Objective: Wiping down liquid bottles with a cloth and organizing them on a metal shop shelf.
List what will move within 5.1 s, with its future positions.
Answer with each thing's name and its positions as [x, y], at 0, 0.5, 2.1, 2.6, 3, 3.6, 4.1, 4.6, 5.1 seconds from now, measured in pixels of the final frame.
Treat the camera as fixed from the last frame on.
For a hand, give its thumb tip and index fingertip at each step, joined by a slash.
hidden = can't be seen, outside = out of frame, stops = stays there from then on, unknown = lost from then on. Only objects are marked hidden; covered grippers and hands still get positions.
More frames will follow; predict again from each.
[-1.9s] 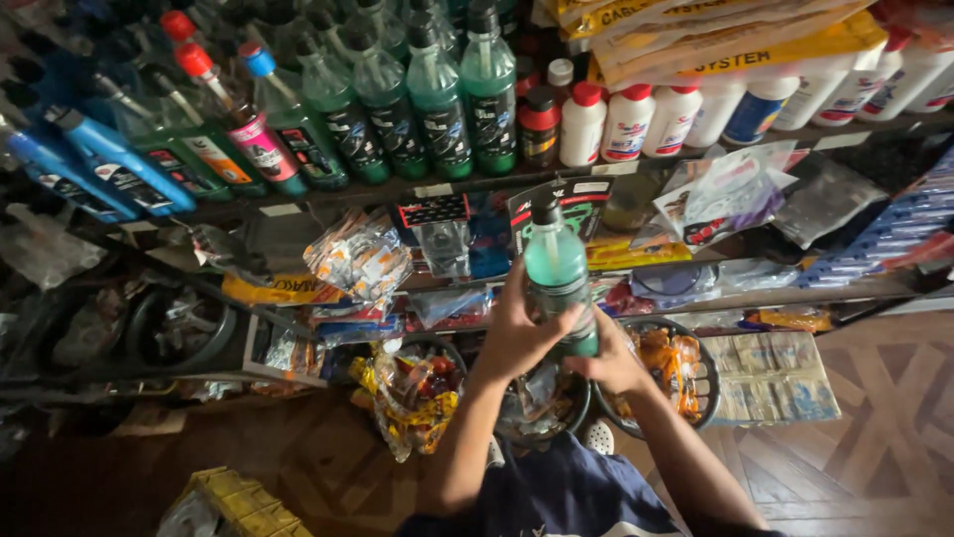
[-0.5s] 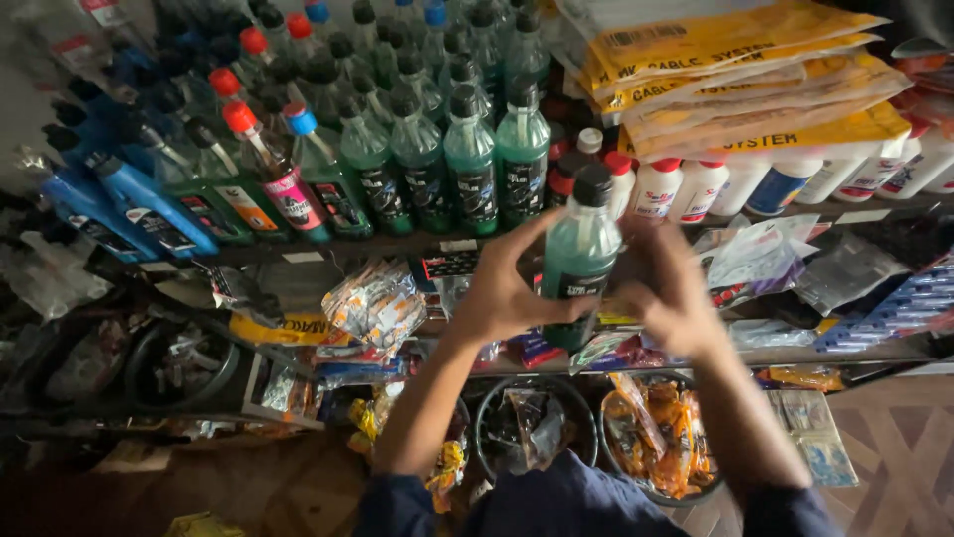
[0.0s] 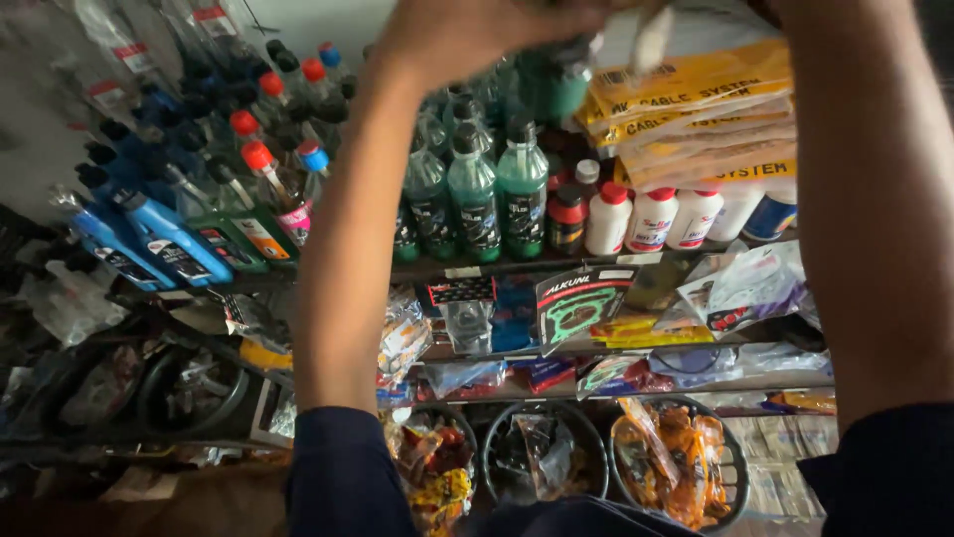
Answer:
green liquid bottle with black cap: [545, 167] [514, 35] [503, 107] [503, 107] [503, 107] hidden hidden hidden hidden
green liquid bottle with black cap: hidden hidden hidden [518, 76] [522, 70] [516, 81] outside [604, 159] [547, 395]
grey-brown wiping cloth: [597, 185] [563, 49] [560, 95] [562, 94] [564, 92] [564, 101] [597, 106] [686, 121] [624, 426]

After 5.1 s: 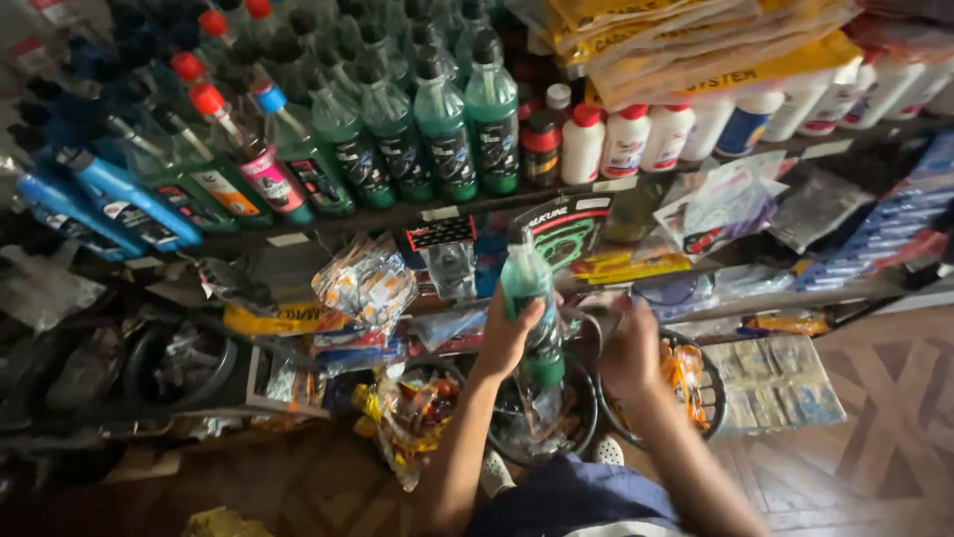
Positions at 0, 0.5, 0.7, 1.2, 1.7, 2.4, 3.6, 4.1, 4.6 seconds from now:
green liquid bottle with black cap: [532, 310] [532, 305] [532, 296] [543, 347] [529, 330] [537, 329] [557, 333] [549, 338] [569, 351]
grey-brown wiping cloth: [608, 331] [611, 285] [595, 257] [581, 302] [589, 293] [571, 317] [574, 292] [616, 318] [610, 346]
left hand: [545, 302]/[536, 266] [546, 294]/[529, 262] [552, 290]/[530, 255] [560, 343]/[551, 324] [551, 321]/[543, 322] [542, 335]/[560, 313] [575, 310]/[554, 298] [583, 317]/[572, 304] [580, 325]/[564, 310]
right hand: [604, 323]/[607, 310] [621, 293]/[610, 285] [602, 254]/[591, 269] [565, 317]/[563, 291] [575, 310]/[592, 297] [587, 309]/[548, 311] [579, 323]/[571, 280] [635, 302]/[605, 304] [617, 342]/[621, 367]

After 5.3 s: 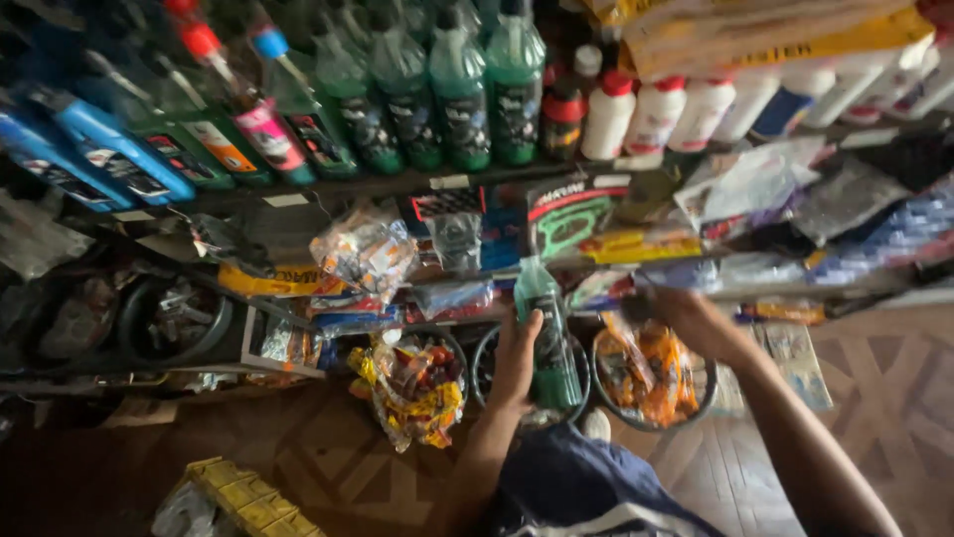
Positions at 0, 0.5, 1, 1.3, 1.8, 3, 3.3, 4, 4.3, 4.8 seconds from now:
green liquid bottle with black cap: [547, 337] [560, 337] [609, 347] [616, 342] [619, 326] [536, 305] [544, 307] [536, 300] [538, 293] [564, 305]
grey-brown wiping cloth: [641, 310] [664, 301] [666, 319] [676, 323] [677, 302] [610, 289] [610, 302] [549, 339] [546, 293] [593, 285]
left hand: [555, 307]/[544, 292] [560, 326]/[573, 307] [627, 353]/[636, 323] [605, 333]/[650, 316] [628, 300]/[634, 295] [543, 277]/[548, 274] [553, 274]/[546, 269] [524, 288]/[535, 261] [544, 286]/[552, 275] [556, 305]/[566, 285]
right hand: [652, 300]/[635, 293] [687, 285]/[657, 254] [675, 297]/[643, 277] [701, 302]/[643, 287] [690, 293]/[655, 275] [611, 308]/[604, 285] [574, 311]/[573, 292] [538, 402]/[552, 328] [531, 368]/[547, 285] [555, 340]/[580, 264]

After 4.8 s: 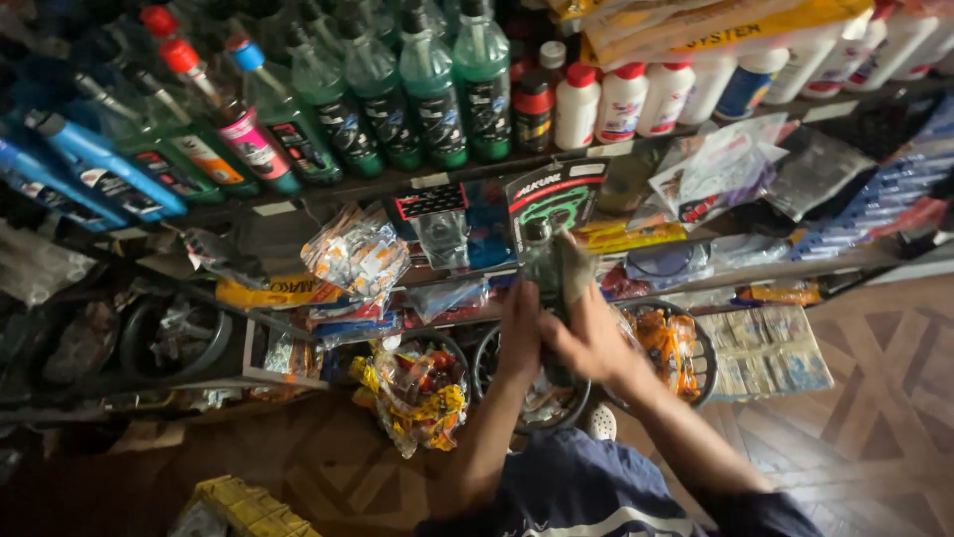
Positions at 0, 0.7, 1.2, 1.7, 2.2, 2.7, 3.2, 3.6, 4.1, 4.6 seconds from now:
green liquid bottle with black cap: [546, 295] [540, 289] [536, 287] [541, 287] [520, 287] [524, 264] [499, 269] [525, 286] [499, 282] [507, 293]
grey-brown wiping cloth: [569, 272] [549, 267] [565, 260] [571, 273] [552, 317] [558, 281] [516, 276] [554, 266] [543, 328] [514, 257]
left hand: [537, 295]/[548, 277] [546, 300]/[526, 273] [516, 262]/[510, 256] [535, 284]/[527, 255] [484, 266]/[512, 249] [552, 272]/[509, 237] [479, 288]/[487, 255] [544, 286]/[507, 256] [532, 285]/[496, 254] [541, 285]/[499, 274]
right hand: [536, 327]/[556, 253] [521, 334]/[543, 256] [525, 330]/[544, 248] [530, 330]/[561, 250] [518, 378]/[544, 316] [532, 351]/[543, 269] [507, 375]/[493, 294] [523, 339]/[536, 239] [524, 408]/[530, 326] [508, 353]/[505, 264]

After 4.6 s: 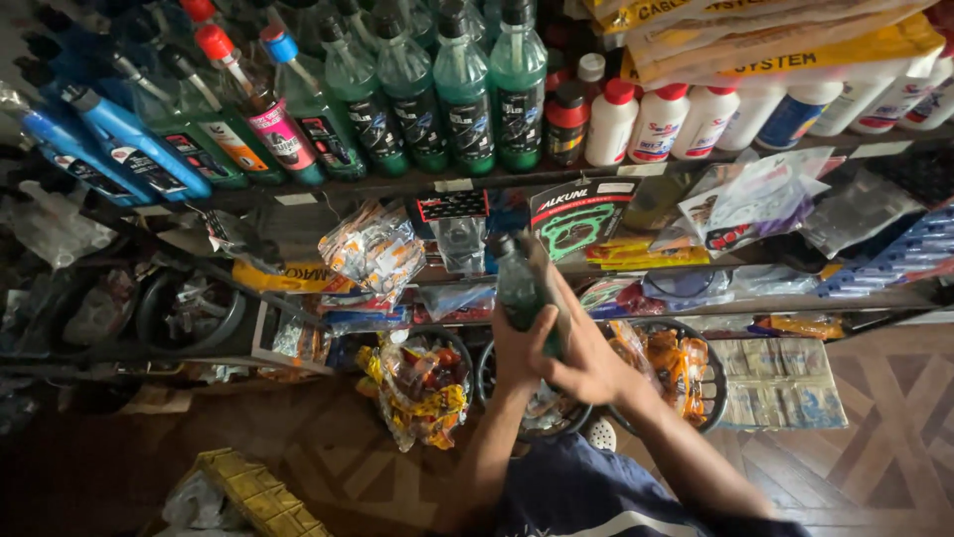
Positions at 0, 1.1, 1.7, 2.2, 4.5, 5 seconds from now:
green liquid bottle with black cap: [526, 301] [563, 334] [536, 322] [532, 349] outside outside
grey-brown wiping cloth: [540, 268] [588, 282] [560, 294] [540, 289] hidden outside
left hand: [562, 297]/[520, 280] [586, 353]/[569, 309] [556, 345]/[525, 302] [566, 364]/[548, 326] outside outside
right hand: [524, 365]/[530, 275] [601, 301]/[594, 261] [552, 318]/[564, 284] [569, 302]/[549, 287] unknown

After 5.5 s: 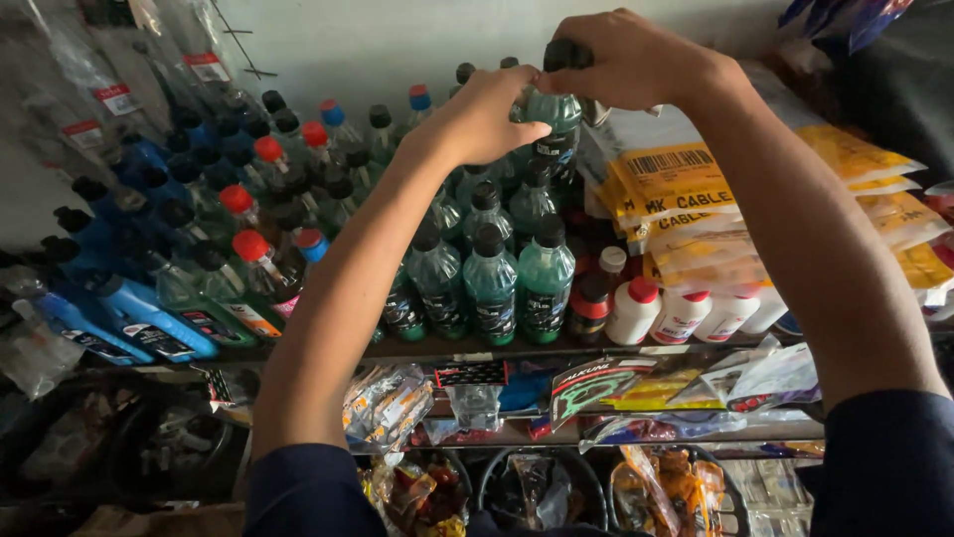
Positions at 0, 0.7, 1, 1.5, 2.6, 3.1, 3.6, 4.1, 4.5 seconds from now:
green liquid bottle with black cap: [553, 122] [545, 150] [544, 156] [542, 170] [542, 170] hidden hidden hidden hidden
green liquid bottle with black cap: hidden hidden hidden [559, 117] hidden [680, 434] [548, 481] [599, 433] [605, 434]
grey-brown wiping cloth: [596, 109] [590, 162] [586, 169] [585, 145] hidden hidden outside [617, 518] [637, 476]
left hand: [540, 130]/[543, 88] [531, 149]/[532, 114] [522, 137]/[531, 127] [511, 116]/[520, 119] [535, 77]/[529, 10] outside/[696, 444] [569, 521]/[565, 455] [601, 473]/[592, 424] [621, 498]/[613, 434]
right hand: [543, 82]/[568, 62] [549, 147]/[549, 127] [544, 155]/[547, 141] [557, 109]/[566, 100] unknown

